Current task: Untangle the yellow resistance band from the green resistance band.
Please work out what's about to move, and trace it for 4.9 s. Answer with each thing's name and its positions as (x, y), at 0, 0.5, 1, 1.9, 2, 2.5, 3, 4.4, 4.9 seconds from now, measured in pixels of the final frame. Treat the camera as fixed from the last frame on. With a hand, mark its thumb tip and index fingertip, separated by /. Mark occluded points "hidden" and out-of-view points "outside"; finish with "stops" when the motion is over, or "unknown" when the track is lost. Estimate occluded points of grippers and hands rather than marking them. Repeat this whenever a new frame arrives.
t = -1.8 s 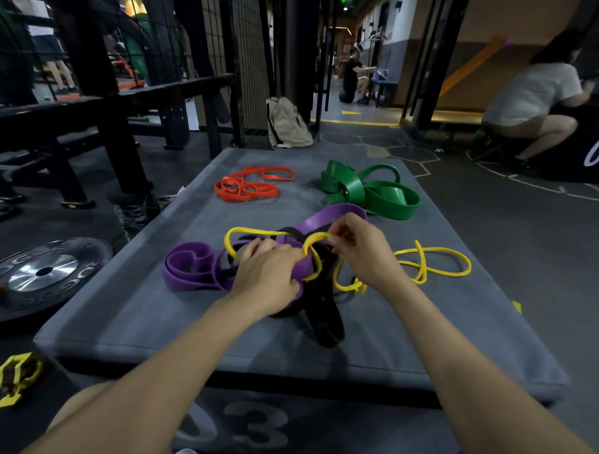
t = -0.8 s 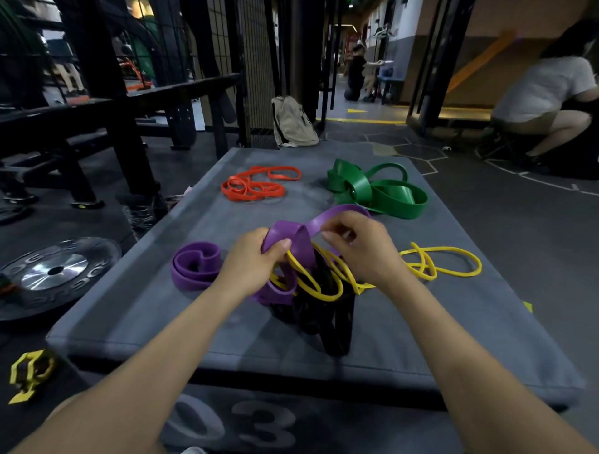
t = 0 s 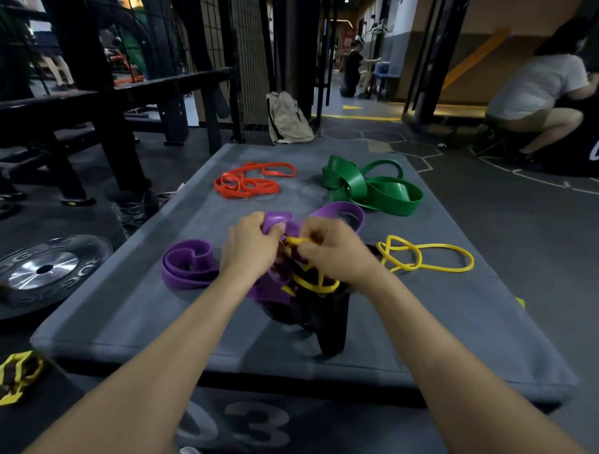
yellow resistance band: (326, 284) (328, 256) (335, 232) (327, 237) (326, 238) (330, 231) (329, 167) (353, 269) (353, 275)
purple resistance band: (276, 271) (260, 258) (264, 276) (267, 271) stops
left hand: (282, 221)/(275, 233) (245, 238)/(236, 210) (302, 217)/(306, 215) (318, 172)/(329, 171) (314, 177)/(319, 172) (298, 147)/(299, 167) (359, 94)/(366, 98) (315, 161)/(320, 175) (346, 181)/(340, 190)
right hand: (300, 247)/(303, 249) (319, 240)/(336, 258) (360, 177)/(347, 197) (305, 200)/(308, 205) (310, 192)/(313, 204) (319, 205)/(331, 185) (306, 181)/(318, 195) (394, 165)/(386, 184) (382, 147)/(375, 169)

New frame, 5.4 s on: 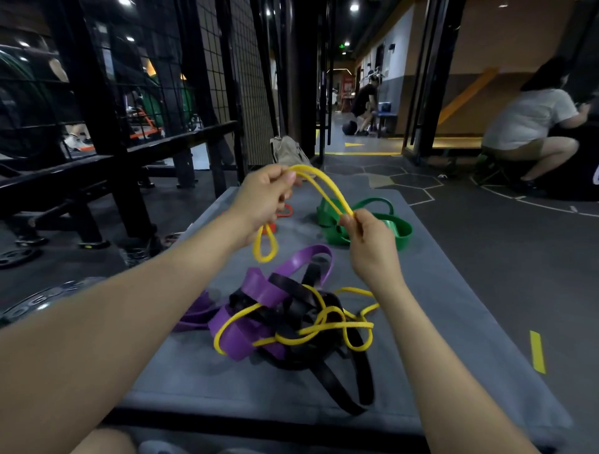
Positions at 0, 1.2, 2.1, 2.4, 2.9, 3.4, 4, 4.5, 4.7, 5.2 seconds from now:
yellow resistance band: (328, 316) (327, 323) (316, 298) (300, 284) (285, 286) (286, 298) (283, 278) (285, 245) (285, 251) (295, 241)
purple resistance band: (251, 309) (248, 300) (218, 318) (224, 330) stops
left hand: (292, 171)/(300, 185) (315, 315)/(320, 290) (302, 331)/(294, 309) (280, 279)/(278, 282) (270, 271)/(268, 262) (275, 285)/(279, 291) (279, 278)/(274, 287) (244, 250)/(253, 256) (242, 237)/(250, 247) (283, 272)/(273, 262)
right hand: (348, 211)/(347, 227) (334, 325)/(335, 280) (320, 286)/(313, 283) (319, 258)/(312, 256) (295, 280)/(293, 287) (286, 277)/(295, 294) (286, 255)/(298, 276) (292, 263)/(288, 262) (275, 271)/(283, 274) (286, 243)/(290, 243)

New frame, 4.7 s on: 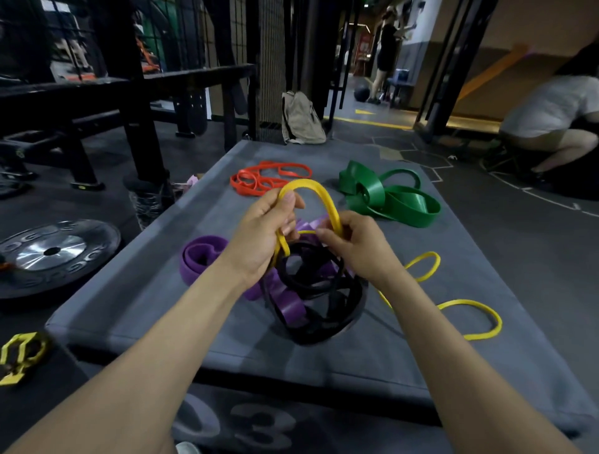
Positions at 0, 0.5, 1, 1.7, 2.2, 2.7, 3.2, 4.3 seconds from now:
yellow resistance band: (333, 213) (346, 203) (319, 187) (300, 217) (310, 212) (358, 188) (369, 147) (329, 145)
left hand: (290, 191)/(301, 204) (326, 236)/(319, 223) (324, 208)/(325, 219) (279, 185)/(282, 200) (302, 188)/(303, 204) (329, 153)/(323, 153) (392, 123)/(392, 129) (324, 74)/(330, 80)
right hand: (316, 233)/(323, 238) (335, 204)/(338, 204) (325, 229)/(323, 213) (345, 232)/(338, 226) (324, 243)/(328, 230) (360, 164)/(374, 184) (400, 48)/(405, 64) (348, 204)/(333, 196)

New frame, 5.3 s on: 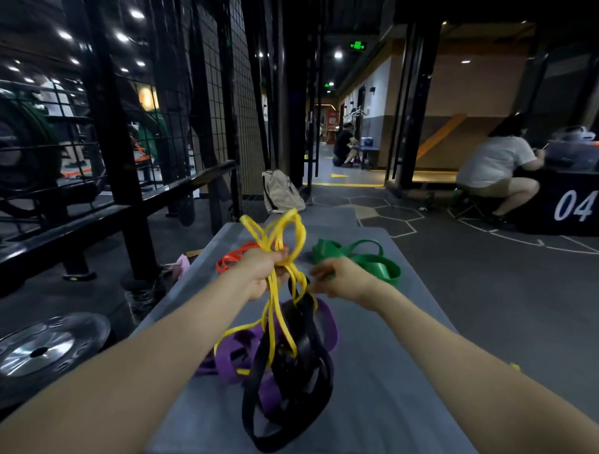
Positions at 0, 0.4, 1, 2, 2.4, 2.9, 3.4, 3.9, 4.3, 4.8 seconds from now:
yellow resistance band: (279, 271) (267, 272) (265, 264) (253, 231) (253, 188) (260, 210) (261, 218) (245, 221) (277, 228) (248, 201)
black resistance band: (295, 370) (288, 366) (285, 361) (300, 365) (293, 366) (293, 341) stops
left hand: (288, 253)/(289, 254) (276, 248)/(281, 250) (275, 243)/(278, 244) (253, 210)/(255, 211) (251, 180)/(257, 177) (247, 228)/(252, 223) (270, 232)/(271, 232) (240, 223)/(239, 223) (304, 231)/(297, 228) (267, 198)/(266, 200)
right hand: (308, 288)/(308, 275) (298, 284)/(290, 275) (296, 279)/(287, 276) (292, 239)/(290, 237) (244, 298)/(250, 293) (292, 178)/(296, 193) (279, 179)/(279, 198) (291, 171)/(295, 193) (290, 168)/(293, 187) (283, 254)/(287, 238)

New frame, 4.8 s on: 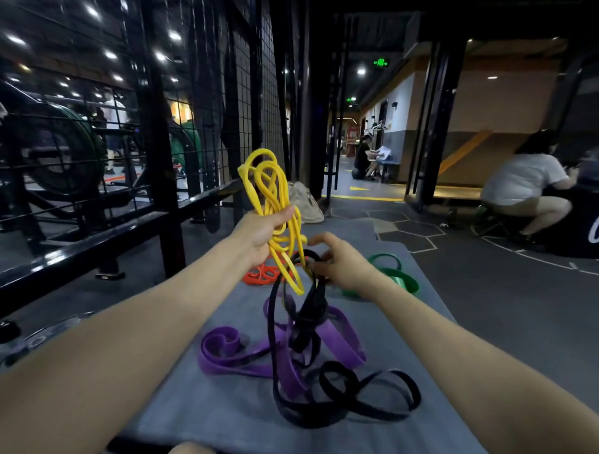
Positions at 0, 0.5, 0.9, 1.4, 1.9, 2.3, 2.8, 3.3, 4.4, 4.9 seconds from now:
yellow resistance band: (277, 213) (260, 202) (268, 174) (248, 223) (261, 277) (287, 289) (279, 289) (257, 266) (283, 172) (262, 183)
purple resistance band: (283, 351) (283, 351) (283, 351) (283, 351) (283, 351) (283, 351) (306, 365) (311, 345) (302, 354) (302, 354)
black resistance band: (314, 337) (328, 303) (348, 251) (320, 274) (344, 331) (333, 392) (333, 392) (333, 392) (304, 312) (314, 315)
left hand: (295, 211)/(293, 213) (268, 186)/(268, 191) (278, 165)/(279, 172) (243, 211)/(245, 212) (262, 263)/(265, 268) (292, 274)/(293, 278) (279, 279)/(281, 281) (253, 256)/(253, 257) (282, 152)/(287, 157) (254, 164)/(252, 169)
right hand: (307, 262)/(310, 248) (354, 225)/(346, 219) (373, 150)/(363, 146) (396, 224)/(391, 226) (386, 296)/(381, 289) (313, 330)/(324, 320) (304, 330)/(314, 336) (360, 302)/(349, 293) (302, 276)/(317, 279) (329, 253)/(347, 269)

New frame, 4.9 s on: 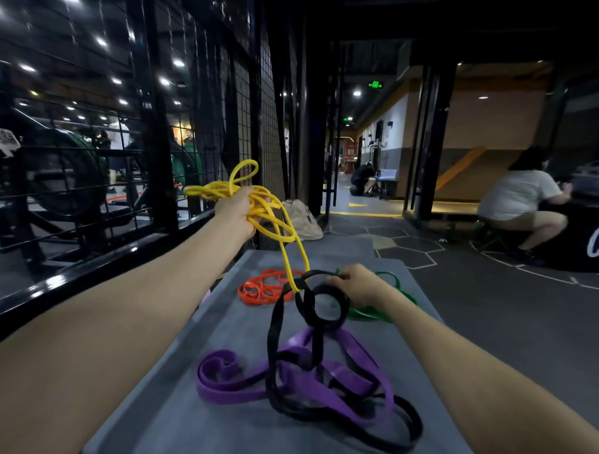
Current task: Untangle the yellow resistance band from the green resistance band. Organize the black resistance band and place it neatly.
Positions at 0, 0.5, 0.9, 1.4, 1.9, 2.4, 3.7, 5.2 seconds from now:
yellow resistance band: (260, 206) (268, 220) (282, 223) (286, 226) (255, 273) (263, 307) (251, 327) (251, 327)
black resistance band: (314, 337) (320, 323) (330, 312) (336, 380) (336, 380) (336, 380) (319, 370) (392, 373)
left hand: (252, 189)/(250, 193) (266, 206)/(268, 210) (285, 209)/(288, 214) (289, 212)/(295, 217) (255, 257)/(255, 258) (252, 301)/(255, 295) (296, 362)/(293, 363) (419, 369)/(377, 306)
right hand: (326, 274)/(344, 291) (338, 250)/(353, 248) (349, 226)/(356, 231) (328, 277)/(330, 284) (313, 279)/(313, 280) (300, 304)/(299, 302) (348, 376)/(348, 364) (419, 318)/(419, 319)

